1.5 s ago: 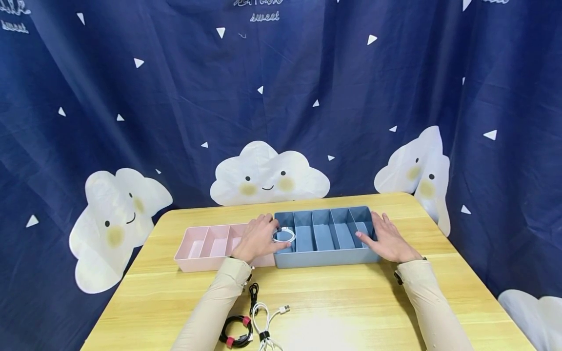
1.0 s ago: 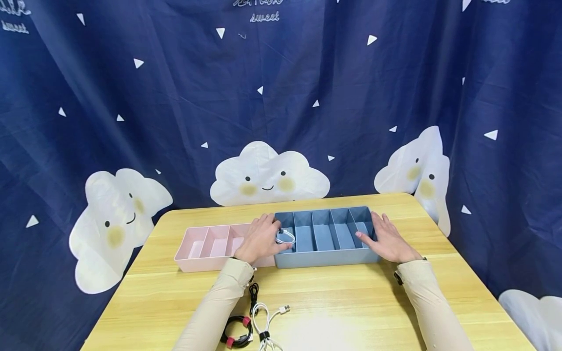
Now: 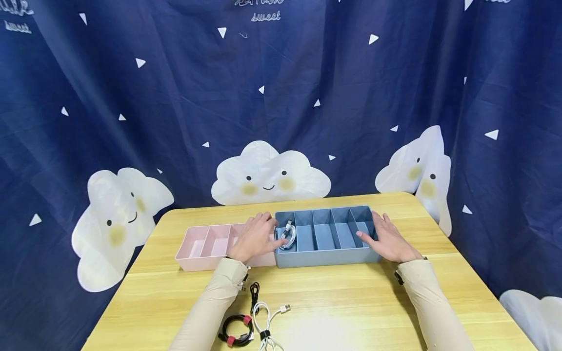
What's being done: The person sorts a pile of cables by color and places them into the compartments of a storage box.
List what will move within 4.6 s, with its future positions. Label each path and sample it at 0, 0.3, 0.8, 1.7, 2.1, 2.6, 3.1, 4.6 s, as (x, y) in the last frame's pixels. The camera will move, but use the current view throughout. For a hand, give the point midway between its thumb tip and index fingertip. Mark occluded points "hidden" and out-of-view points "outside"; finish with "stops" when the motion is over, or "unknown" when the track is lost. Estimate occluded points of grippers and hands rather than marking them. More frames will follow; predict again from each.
left hand: (279, 235) (275, 235) (265, 236) (231, 246) (220, 253) (216, 261) (214, 269) (220, 290)

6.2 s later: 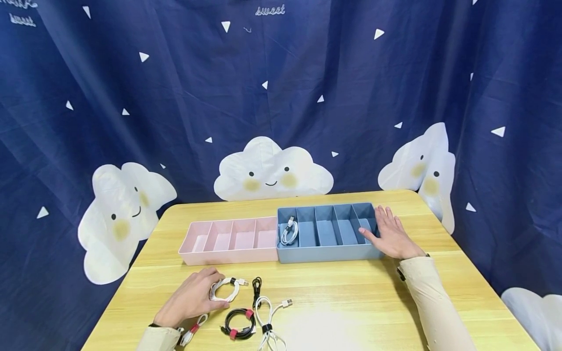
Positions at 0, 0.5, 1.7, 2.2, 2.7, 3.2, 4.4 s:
white coiled cable with black strap: (225, 290) (225, 289) (225, 288) (226, 286) (223, 286) (225, 286) (229, 277)
left hand: (224, 294) (224, 293) (224, 294) (224, 290) (222, 291) (223, 290) (228, 281)

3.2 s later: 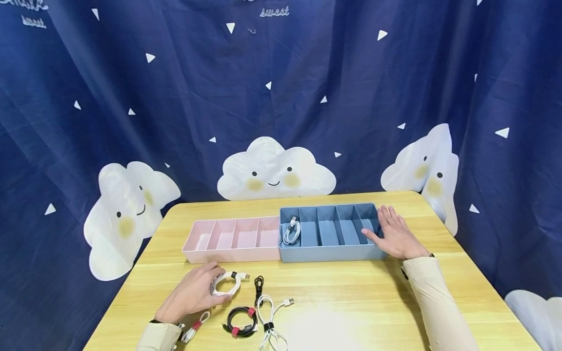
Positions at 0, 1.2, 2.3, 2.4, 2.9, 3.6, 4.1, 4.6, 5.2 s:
white coiled cable with black strap: (227, 284) (231, 275) (237, 265) (238, 265) (241, 262) (246, 256) (252, 251) (255, 248) (258, 245)
left hand: (225, 288) (231, 279) (239, 268) (239, 268) (240, 265) (245, 259) (251, 255) (254, 252) (256, 248)

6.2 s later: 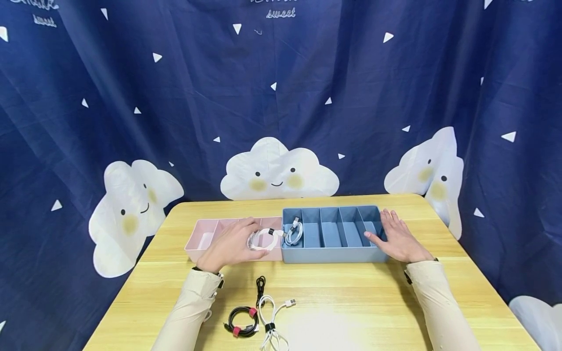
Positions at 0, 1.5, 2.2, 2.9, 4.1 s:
white coiled cable with black strap: (264, 240) (273, 230) (279, 228) (285, 226) (296, 227)
left hand: (263, 242) (273, 234) (278, 231) (283, 230) (295, 230)

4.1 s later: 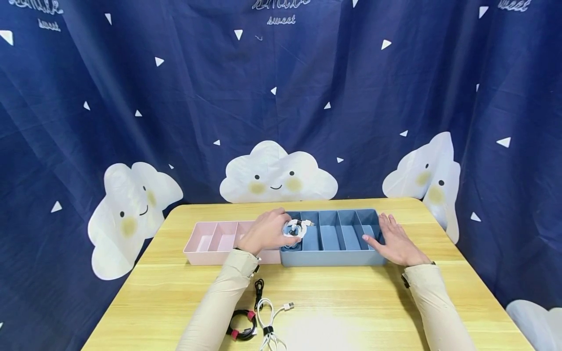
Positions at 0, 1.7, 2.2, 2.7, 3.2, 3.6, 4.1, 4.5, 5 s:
white coiled cable with black strap: (295, 229) (304, 231) (305, 231) (307, 232) (309, 234) (313, 243) stops
left hand: (293, 233) (300, 238) (300, 238) (304, 235) (308, 233) (309, 229) (306, 228) (302, 228) (289, 230)

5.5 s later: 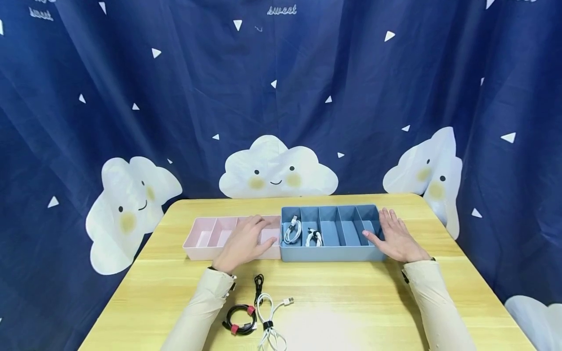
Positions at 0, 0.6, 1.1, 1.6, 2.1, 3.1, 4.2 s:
left hand: (272, 231) (256, 244) (251, 260) (251, 272) (251, 282) (256, 291) (258, 289)

